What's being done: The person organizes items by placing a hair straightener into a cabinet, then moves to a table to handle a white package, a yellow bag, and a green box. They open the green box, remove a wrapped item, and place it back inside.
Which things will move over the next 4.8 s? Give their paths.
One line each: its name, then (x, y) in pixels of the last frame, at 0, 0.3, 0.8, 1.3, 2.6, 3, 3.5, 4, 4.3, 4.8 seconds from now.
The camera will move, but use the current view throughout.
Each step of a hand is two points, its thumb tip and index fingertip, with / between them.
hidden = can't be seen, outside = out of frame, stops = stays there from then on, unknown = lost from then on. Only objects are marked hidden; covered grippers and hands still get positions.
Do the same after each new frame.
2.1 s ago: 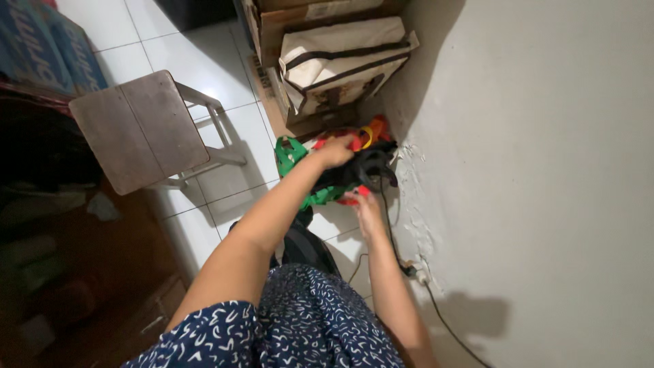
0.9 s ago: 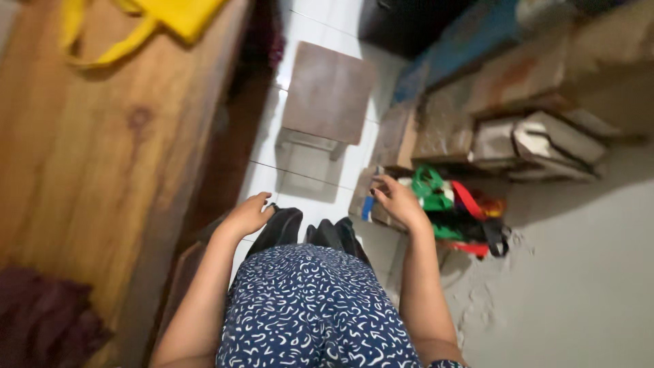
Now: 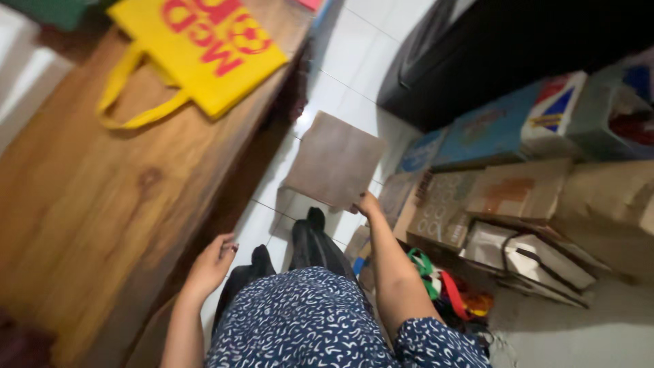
square-topped wooden stool: (333, 162) (335, 159) (342, 163) (389, 173) (352, 206) stops
yellow McD tote bag: (199, 43) (199, 43) (199, 43) (199, 43) (218, 70) (226, 76) (213, 89) (209, 67) stops
green panda gift box: (51, 12) (51, 12) (51, 12) (51, 12) (51, 12) (51, 12) (51, 12) outside outside outside
left hand: (233, 251)/(233, 236) (268, 247)/(265, 234) (291, 251)/(285, 238) (304, 244)/(296, 232) (237, 298)/(222, 287) (175, 300)/(161, 286) (133, 293)/(126, 275) (149, 243)/(137, 228) (119, 216)/(109, 202) (106, 219)/(92, 201)
right hand: (349, 203)/(360, 190) (371, 176)/(385, 172) (367, 171)/(378, 179) (412, 182)/(420, 177) (269, 87)/(295, 64) (270, 84)/(289, 54) (175, 118)/(162, 70) (91, 42)/outside outside outside

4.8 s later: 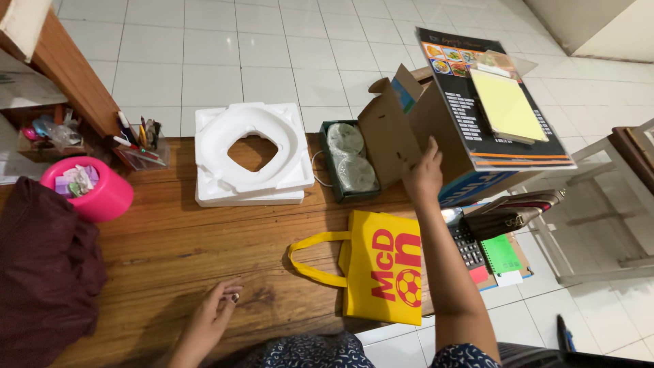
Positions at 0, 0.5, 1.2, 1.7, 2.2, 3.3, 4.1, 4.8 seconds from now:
green panda gift box: (356, 158) (348, 160) (349, 159) (348, 151) (378, 203) (370, 263) (361, 269) (368, 250)
left hand: (233, 302)/(238, 282) (237, 296)/(241, 277) (237, 290)/(241, 269) (242, 288)/(245, 269) (256, 287)/(261, 269) (315, 276)/(304, 259) (308, 281)/(302, 273) (323, 247)/(317, 235)
right hand: (407, 162)/(430, 138) (372, 169)/(386, 156) (360, 176)/(363, 177) (343, 180)/(341, 160) (388, 236)/(387, 226) (422, 313)/(422, 290) (408, 302)/(410, 303) (420, 274)/(420, 269)

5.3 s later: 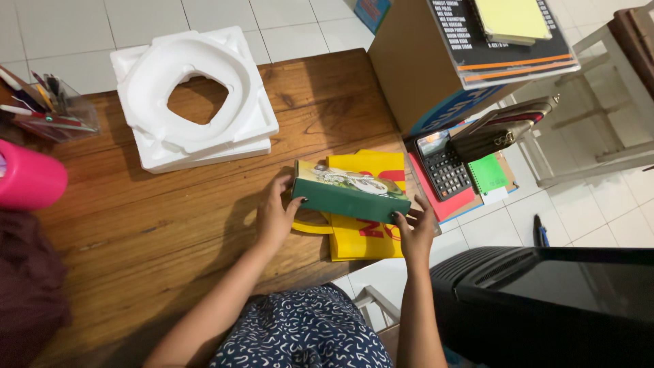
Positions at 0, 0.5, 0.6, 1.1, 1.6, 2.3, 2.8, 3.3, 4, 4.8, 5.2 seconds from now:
green panda gift box: (350, 192) (342, 202) (341, 199) (346, 235) (350, 248) (295, 237) (298, 238) (295, 235) (263, 212) (262, 211) (257, 212)
left hand: (301, 198)/(286, 179) (295, 201)/(284, 194) (295, 202)/(273, 187) (296, 272)/(276, 215) (223, 264)/(249, 217) (238, 258)/(219, 210) (246, 250)/(225, 221) (235, 271)/(212, 208) (210, 218)/(207, 206) (205, 220)/(205, 204) (203, 221)/(204, 204)
right hand: (397, 214)/(415, 200) (396, 214)/(397, 208) (394, 220)/(403, 202) (397, 202)/(386, 187) (442, 173)/(414, 185) (367, 217)/(365, 184) (368, 226)/(364, 186) (378, 223)/(365, 194) (329, 187)/(318, 187) (329, 186)/(316, 188) (307, 197)/(304, 181)

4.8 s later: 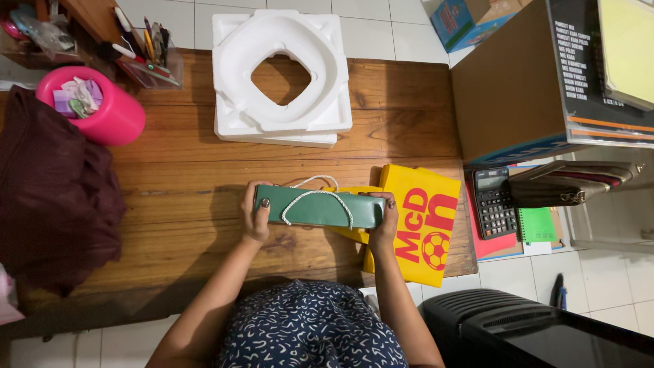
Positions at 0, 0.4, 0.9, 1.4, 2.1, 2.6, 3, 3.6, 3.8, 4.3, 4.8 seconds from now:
green panda gift box: (319, 208) (311, 215) (299, 228) (296, 252) (293, 255) (289, 238) (399, 204) (446, 94) (450, 101) (422, 179) (390, 211)
left hand: (267, 202)/(268, 185) (265, 203)/(267, 185) (266, 205)/(268, 188) (265, 228)/(264, 201) (267, 234)/(264, 204) (265, 201)/(265, 184) (292, 180)/(288, 151) outside (448, 363)/(448, 367) (400, 241)/(389, 213) (353, 204)/(352, 181)
right hand: (388, 201)/(373, 198) (367, 207)/(368, 190) (337, 234)/(345, 194) (347, 236)/(350, 203) (325, 236)/(328, 211) (346, 207)/(348, 211) (472, 126)/(458, 133) (470, 68)/(469, 72) (477, 60)/(474, 64) (446, 154)/(437, 138) (455, 223)/(470, 210)

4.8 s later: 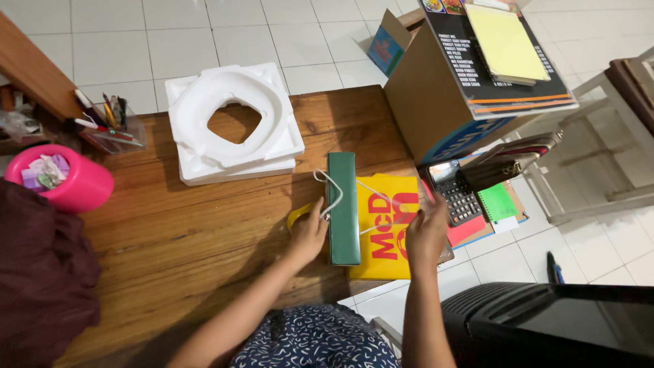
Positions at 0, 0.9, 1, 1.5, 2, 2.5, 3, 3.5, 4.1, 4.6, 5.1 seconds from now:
green panda gift box: (343, 209) (345, 208) (343, 209) (338, 216) stops
bubble-wrapped bowl: hidden hidden hidden (331, 246) (331, 246) (329, 246) (328, 231) (320, 218) (310, 217) (321, 211) (333, 237)
left hand: (326, 220)/(321, 200) (345, 234)/(314, 192) (347, 238)/(315, 195) (317, 245)/(293, 212) (321, 256)/(296, 224) (313, 256)/(303, 239) (302, 228)/(301, 202) (296, 225)/(295, 206) (300, 232)/(273, 205) (306, 230)/(280, 197) (316, 237)/(303, 214)
right hand: (416, 212)/(425, 197) (387, 233)/(384, 217) (389, 240)/(387, 223) (432, 241)/(439, 217) (349, 236)/(351, 224) (349, 239)/(354, 231) (357, 233)/(358, 210) (342, 233)/(357, 211) (300, 259)/(297, 254) (340, 225)/(339, 218) (354, 236)/(359, 226)

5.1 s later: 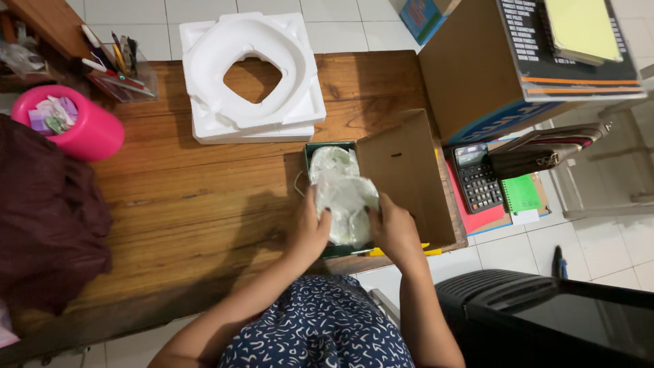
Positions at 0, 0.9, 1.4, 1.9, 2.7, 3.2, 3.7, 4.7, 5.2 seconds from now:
yellow McD tote bag: (427, 249) (427, 249) (404, 164) (412, 144) stops
green panda gift box: (353, 194) (348, 197) (352, 197) (353, 199) (358, 198) (352, 198) (363, 201) (340, 225) (381, 289)
bubble-wrapped bowl: (345, 210) (340, 223) (365, 218) hidden hidden hidden hidden hidden hidden
left hand: (328, 208)/(316, 183) (327, 226)/(313, 198) (349, 232)/(354, 233) (293, 195)/(290, 156) (305, 209)/(306, 168) (295, 183)/(294, 175) (310, 182)/(306, 169) (274, 215)/(271, 199) (324, 265)/(333, 251)
right hand: (369, 211)/(374, 201) (482, 225)/(476, 216) (392, 248)/(408, 213) (378, 264)/(388, 230) (374, 262)/(398, 231) (381, 250)/(390, 238) (405, 244)/(406, 235) (388, 255)/(393, 237) outside/(430, 355)

